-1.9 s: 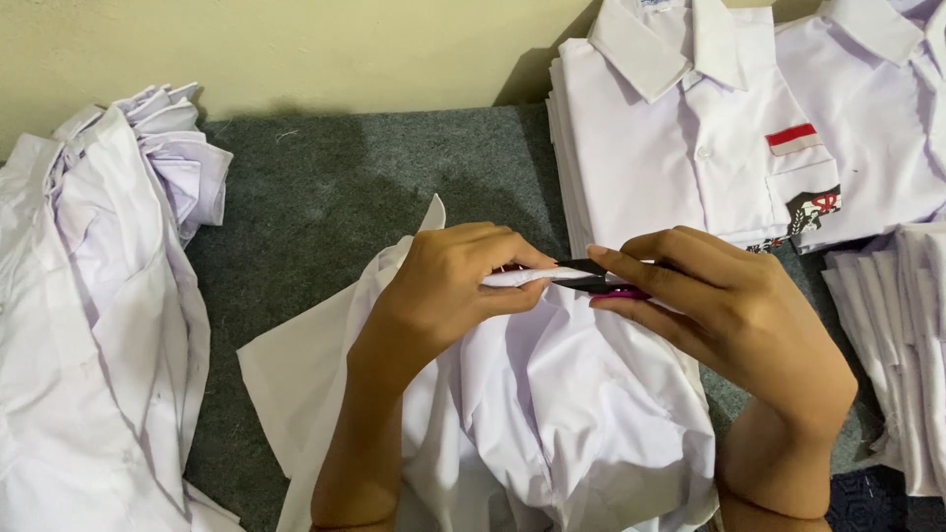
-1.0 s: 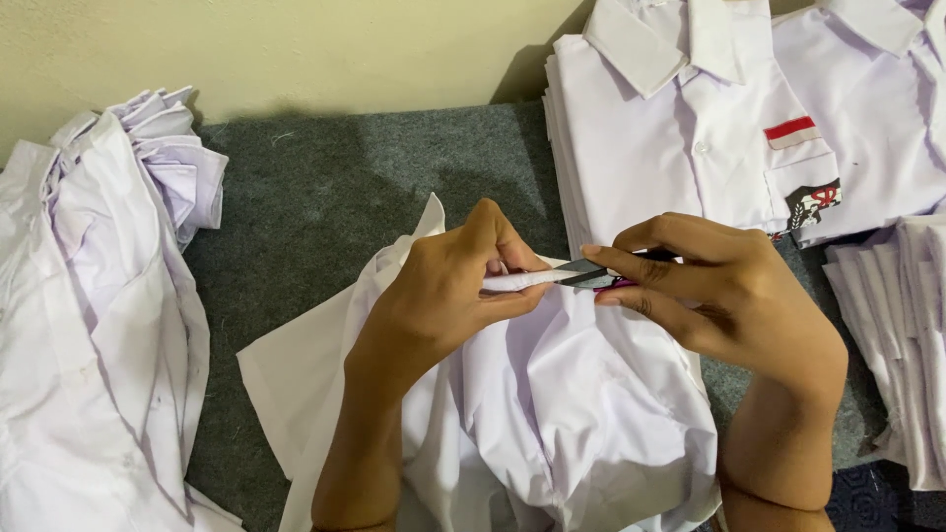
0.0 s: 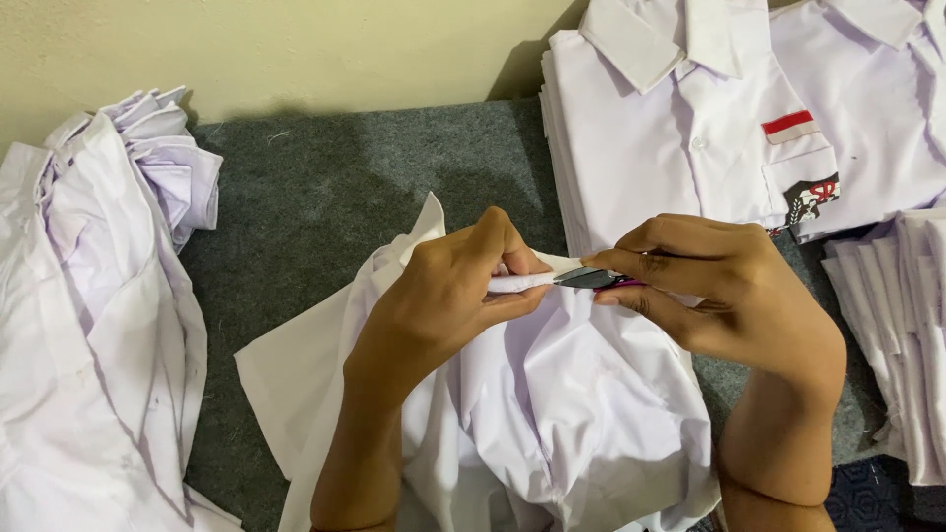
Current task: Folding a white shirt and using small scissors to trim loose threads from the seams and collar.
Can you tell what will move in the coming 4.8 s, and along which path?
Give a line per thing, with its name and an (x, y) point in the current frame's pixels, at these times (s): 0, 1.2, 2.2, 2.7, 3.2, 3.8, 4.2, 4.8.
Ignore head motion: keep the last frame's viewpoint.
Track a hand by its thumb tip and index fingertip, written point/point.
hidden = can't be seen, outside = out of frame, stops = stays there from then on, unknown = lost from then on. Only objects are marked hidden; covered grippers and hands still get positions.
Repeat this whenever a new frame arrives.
white collared shirt: (510, 399) (508, 399) (513, 390) (485, 369) (468, 357) (476, 357) (505, 360) (507, 355)
pink and black thread snips: (608, 278) (604, 277) (694, 213) (613, 211) (575, 243) (675, 195) (722, 187) (734, 193)
left hand: (545, 292)/(509, 277) (546, 292)/(505, 281) (489, 229)/(480, 235) (395, 159)/(381, 152) (270, 134)/(258, 131) (316, 137)/(297, 133) (516, 224)/(518, 206) (485, 224)/(550, 177)
right hand: (609, 296)/(592, 265) (607, 293)/(599, 281) (656, 245)/(732, 249) (554, 252)/(613, 251) (539, 283)/(543, 272) (620, 227)/(623, 217) (704, 215)/(727, 230) (721, 219)/(747, 228)

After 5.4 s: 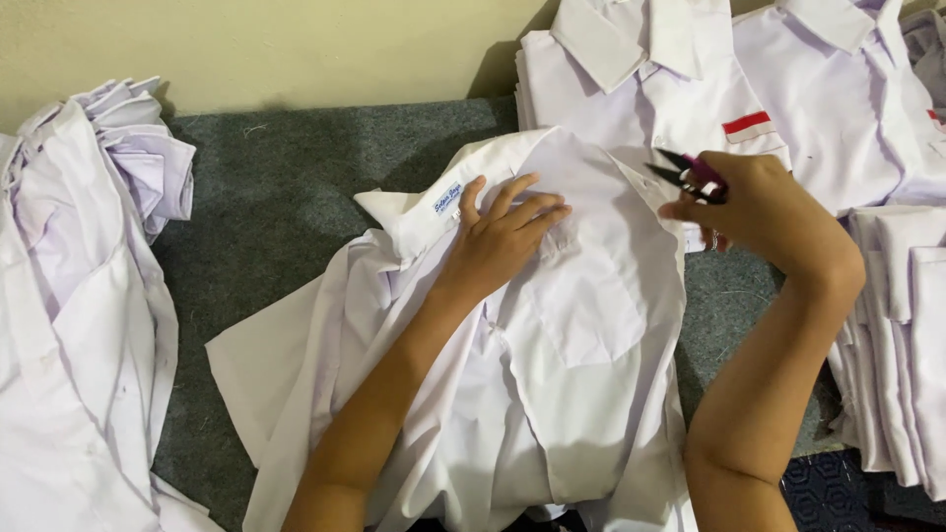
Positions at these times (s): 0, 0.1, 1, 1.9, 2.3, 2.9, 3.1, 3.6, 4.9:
pink and black thread snips: (692, 176) (669, 196) (599, 211) (606, 233) (600, 237) (600, 238) (599, 238) (626, 216) (715, 191)
left hand: (529, 219)/(562, 211) (534, 218)/(561, 212) (547, 212)/(548, 204) (553, 214)/(547, 213) (554, 213)/(551, 213) (555, 217)/(554, 212) (557, 218)/(555, 214) (502, 180)/(500, 175) (522, 313)/(508, 252)
right hand: (666, 214)/(695, 216) (654, 236)/(676, 225) (597, 223)/(606, 206) (584, 237)/(602, 223) (583, 238)/(595, 229) (575, 237)/(591, 230) (578, 237)/(590, 231) (602, 218)/(621, 204) (686, 178)/(731, 229)

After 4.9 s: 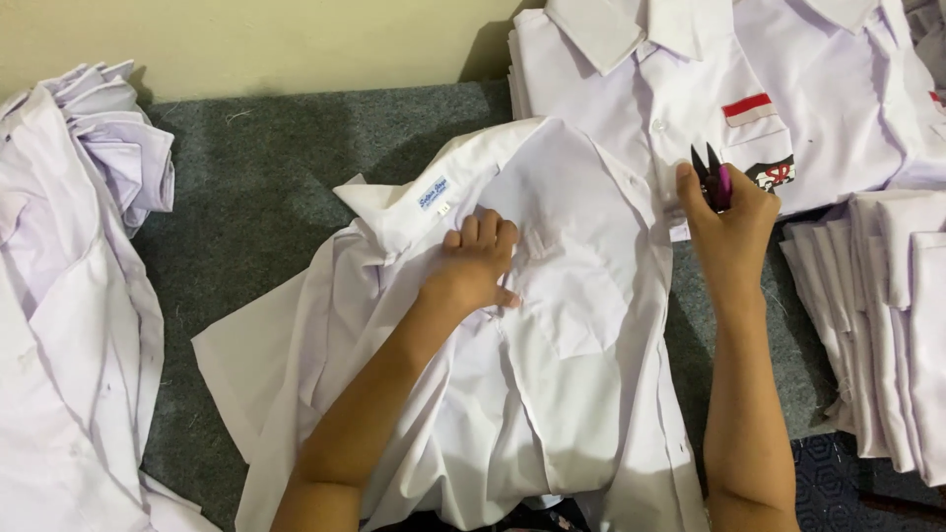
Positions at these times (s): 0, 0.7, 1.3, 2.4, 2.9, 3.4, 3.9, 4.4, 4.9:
white collared shirt: (473, 328) (474, 329) (476, 341) (463, 355) stops
pink and black thread snips: (714, 179) (699, 188) (550, 270) (553, 275) (546, 295) (520, 311) (555, 287) (524, 328) (547, 297)
left hand: (516, 304)/(502, 242) (506, 278)/(505, 277) (501, 294)/(495, 286) (498, 290)/(495, 279) (497, 293)/(494, 284) (497, 301)/(484, 264) (492, 293)/(492, 282) stops
right hand: (685, 165)/(730, 218) (668, 182)/(689, 215) (531, 285)/(529, 268) (520, 281)/(520, 269) (517, 293)/(513, 279) (510, 301)/(515, 291) (527, 273)/(522, 272) (519, 323)/(502, 289) (517, 298)/(524, 269)

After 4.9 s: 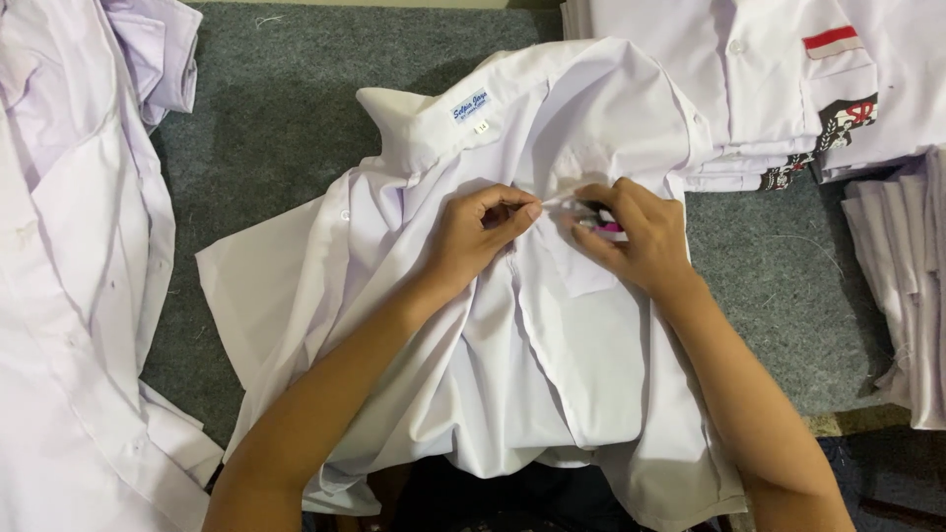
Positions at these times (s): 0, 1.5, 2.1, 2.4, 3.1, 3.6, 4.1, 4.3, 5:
pink and black thread snips: (600, 222) (567, 238) (589, 217) (596, 211) (572, 210) (573, 209) (576, 207) (582, 206) (609, 209)
right hand: (565, 223)/(577, 190) (553, 230)/(565, 214) (565, 205)/(576, 203) (580, 226)/(590, 189) (560, 218)/(576, 198) (563, 214)/(577, 203) (570, 213)/(581, 205) (571, 211)/(582, 203) (556, 209)/(562, 180)

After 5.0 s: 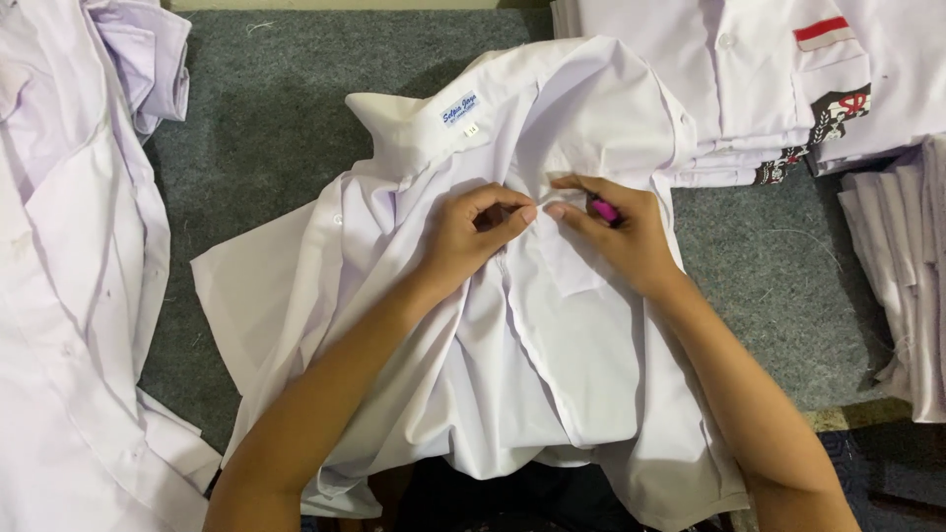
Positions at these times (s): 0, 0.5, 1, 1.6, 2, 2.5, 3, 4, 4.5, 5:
white collared shirt: (489, 279) (489, 280) (488, 282) (482, 283) (483, 284) (484, 288) (481, 296) (481, 307) stops
pink and black thread snips: (600, 207) (631, 193) (744, 152) (614, 207) (568, 250) (591, 234) (677, 272) (535, 331) (563, 287) (577, 276)
left hand: (530, 207)/(530, 202) (527, 208)/(529, 202) (525, 204)/(523, 201) (508, 200)/(504, 196) (506, 202)/(505, 197) (504, 202)/(503, 197) (526, 213)/(508, 193) (500, 307)/(499, 289) (499, 301)/(497, 294) (510, 287)/(499, 285)
right hand: (548, 208)/(552, 179) (591, 189)/(597, 172) (701, 126)/(719, 107) (595, 211)/(581, 189) (572, 254)/(543, 237) (574, 248)/(544, 231) (651, 287)/(642, 247) (535, 349)/(539, 337) (539, 301)/(556, 301) (552, 290)/(568, 271)

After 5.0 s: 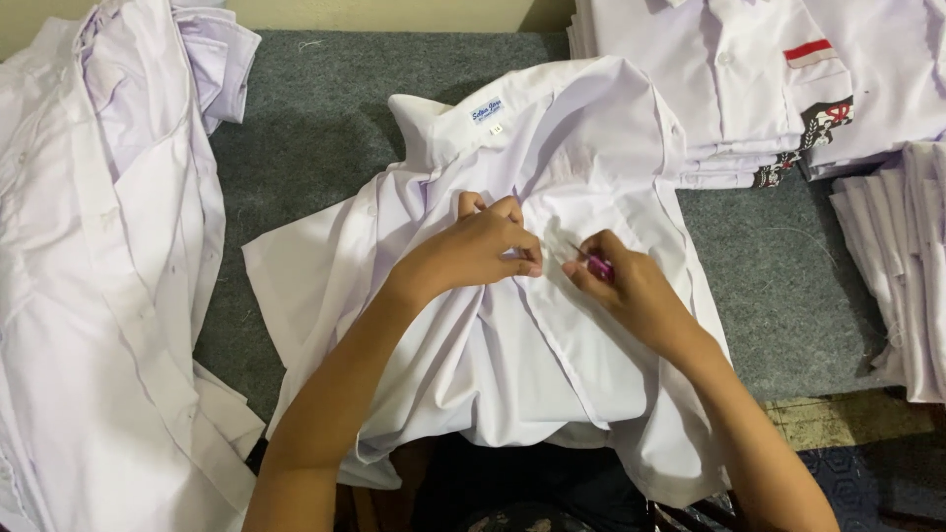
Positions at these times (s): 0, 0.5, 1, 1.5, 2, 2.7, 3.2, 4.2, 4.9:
pink and black thread snips: (593, 262) (568, 306) (552, 303) (556, 292) (626, 251) (613, 257) (751, 206) (575, 239) (744, 188)
left hand: (532, 271)/(522, 270) (530, 266)/(524, 275) (535, 264)/(526, 270) (537, 255)/(533, 258) (551, 257)/(547, 258) (553, 267)/(551, 265) (532, 252)/(509, 234) (525, 272)/(522, 236) (520, 258)/(520, 236)
right hand: (571, 273)/(584, 258) (558, 314)/(570, 306) (543, 311)/(555, 306) (556, 302)/(565, 310) (590, 272)/(590, 254) (578, 275)/(577, 266) (718, 214)/(734, 236) (576, 245)/(576, 235) (725, 172)/(723, 210)

